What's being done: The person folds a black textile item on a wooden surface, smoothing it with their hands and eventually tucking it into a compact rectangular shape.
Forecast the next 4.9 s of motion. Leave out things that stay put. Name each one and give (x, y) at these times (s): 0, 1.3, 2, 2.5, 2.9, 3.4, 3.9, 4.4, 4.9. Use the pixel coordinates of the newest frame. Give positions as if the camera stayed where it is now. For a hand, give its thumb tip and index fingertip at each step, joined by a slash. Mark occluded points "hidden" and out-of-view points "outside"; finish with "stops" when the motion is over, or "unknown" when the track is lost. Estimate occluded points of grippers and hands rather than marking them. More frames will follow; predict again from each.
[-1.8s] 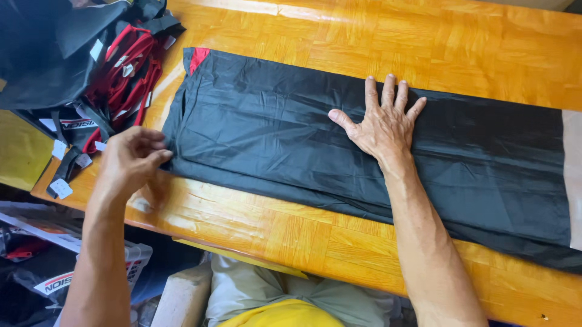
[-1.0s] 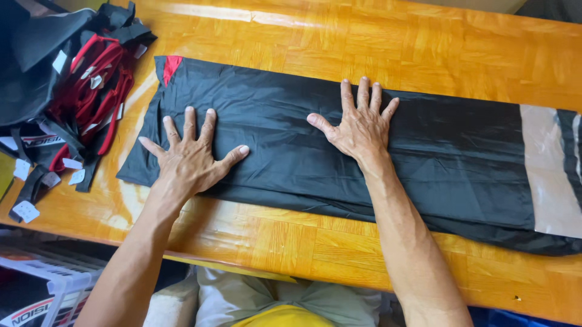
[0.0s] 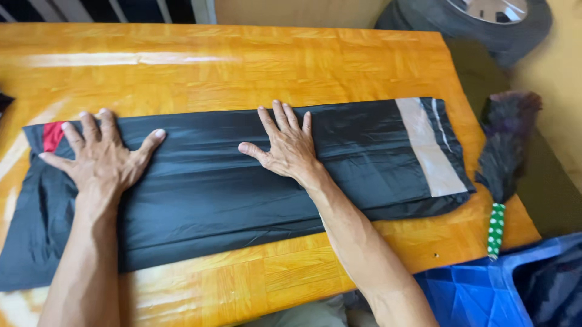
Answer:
left hand: (162, 128)/(107, 113) (165, 131)/(116, 111) (160, 135)/(132, 117) (246, 180)/(216, 149) (235, 180)/(215, 151) (199, 190)/(168, 161) (110, 205)/(62, 178) (255, 205)/(233, 167) (296, 231)/(276, 185)
right hand: (242, 147)/(260, 107) (348, 123)/(370, 89) (375, 182)/(394, 150) (373, 181)/(392, 153) (274, 175)/(281, 136) (218, 191)/(223, 155) (215, 195)/(222, 152) (243, 178)/(233, 143) (248, 124)/(245, 102)

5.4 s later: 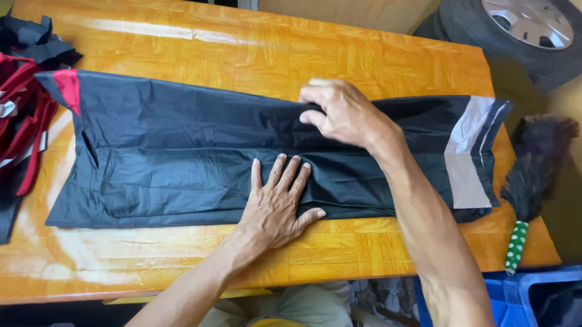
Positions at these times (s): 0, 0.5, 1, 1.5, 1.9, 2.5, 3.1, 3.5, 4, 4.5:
black textile with red and grey patches: (286, 153) (284, 182) (282, 185) (282, 187) (276, 188) (280, 190) (279, 188) (269, 184) (274, 184) (285, 187)
left hand: (325, 214)/(308, 167) (314, 213)/(301, 195) (316, 213)/(299, 203) (305, 223)/(292, 197) (305, 221)/(298, 188) (274, 230)/(255, 189) (243, 214)/(237, 182) (231, 200)/(225, 174) (231, 204)/(226, 179) (328, 245)/(323, 199)
right hand: (304, 116)/(305, 111) (305, 197)/(302, 194) (310, 199)/(301, 199) (306, 204)/(295, 201) (301, 203)/(299, 199) (303, 211)/(297, 209) (267, 259)/(260, 240) (273, 236)/(291, 196) (380, 209)/(386, 199) (385, 207)/(389, 196)

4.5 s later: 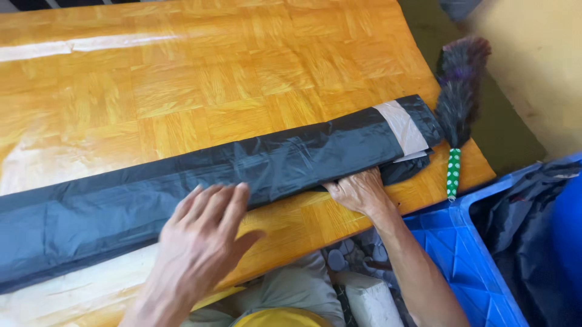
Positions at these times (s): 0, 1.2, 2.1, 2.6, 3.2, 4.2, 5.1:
black textile with red and grey patches: (207, 186) (220, 181) (197, 190) (215, 183) (218, 181) (212, 184) (212, 184)
left hand: (265, 231)/(243, 188) (267, 206)/(276, 174) (260, 181)/(271, 168) (254, 188)/(258, 150) (257, 195)/(261, 152) (258, 197)/(261, 153) (255, 198)/(248, 151)
right hand: (322, 175)/(323, 162) (325, 136)/(335, 110) (257, 256)/(265, 202) (277, 210)/(278, 164) (383, 168)/(387, 162) (327, 131)/(345, 100) (257, 176)/(253, 139)

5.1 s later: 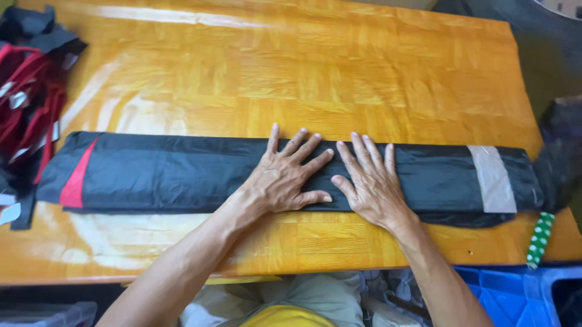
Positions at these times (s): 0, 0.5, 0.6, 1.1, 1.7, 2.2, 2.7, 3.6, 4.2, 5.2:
black textile with red and grey patches: (291, 174) (291, 174) (291, 174) (291, 174) (307, 178) (311, 174) (307, 174) (297, 172) stops
left hand: (329, 200)/(333, 153) (234, 213)/(235, 173) (237, 208)/(237, 172) (259, 229)/(259, 204) (278, 226)/(268, 195) (180, 183)/(166, 157) (159, 171)/(150, 144) (191, 136)/(177, 116) (177, 142)/(150, 115) (181, 152)/(146, 114)
right hand: (334, 180)/(339, 143) (329, 187)/(337, 144) (314, 209)/(324, 149) (279, 206)/(268, 186) (292, 196)/(273, 181) (286, 202)/(267, 186) (191, 159)/(200, 124) (192, 169)/(196, 128) (192, 171)/(195, 130) (261, 166)/(271, 129)

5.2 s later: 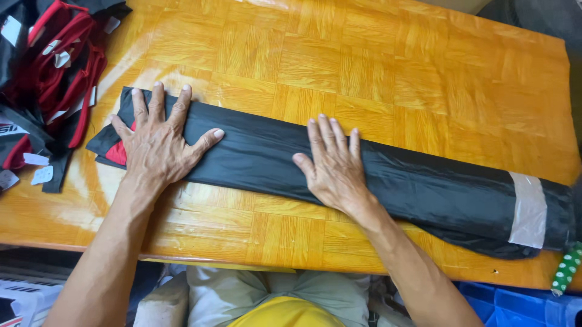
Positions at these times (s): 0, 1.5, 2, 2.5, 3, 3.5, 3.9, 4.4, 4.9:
black textile with red and grey patches: (329, 168) (329, 168) (329, 168) (329, 168) (329, 168) (339, 168) (345, 170) (326, 172) (324, 170)
left hand: (221, 133)/(190, 89) (297, 180)/(300, 127) (317, 180)/(306, 123) (470, 216)/(477, 178) (481, 221)/(489, 178) (489, 220)/(487, 178) (491, 218)/(488, 180) (484, 226)/(485, 192) (483, 164)/(474, 172)
right hand: (296, 158)/(311, 122) (469, 176)/(498, 156) (478, 176)/(519, 164) (492, 173)/(518, 162) outside (567, 233)/(542, 222) (565, 214)/(555, 209) (482, 205)/(526, 205) (474, 221)/(479, 206)

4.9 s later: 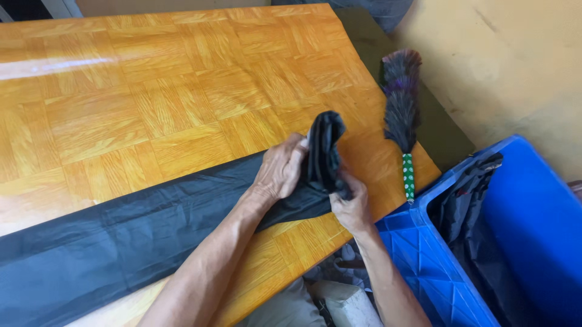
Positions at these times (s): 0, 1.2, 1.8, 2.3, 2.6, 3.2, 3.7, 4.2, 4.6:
black textile with red and grey patches: (177, 225) (139, 236) (138, 235) (139, 238) (134, 238) (136, 237) (140, 237) (134, 238) (132, 239)
left hand: (304, 144)/(307, 150) (285, 168)/(280, 140) (281, 154)/(288, 148) (281, 164)/(286, 150) (279, 164)/(285, 151) (279, 163)/(285, 151) (272, 160)/(273, 143) stops
right hand: (330, 188)/(326, 174) (285, 172)/(291, 142) (282, 181)/(293, 153) (309, 168)/(297, 156) (304, 193)/(307, 193) (282, 160)/(285, 139) (309, 151)/(301, 134) (286, 174)/(293, 148) (268, 194)/(282, 156)

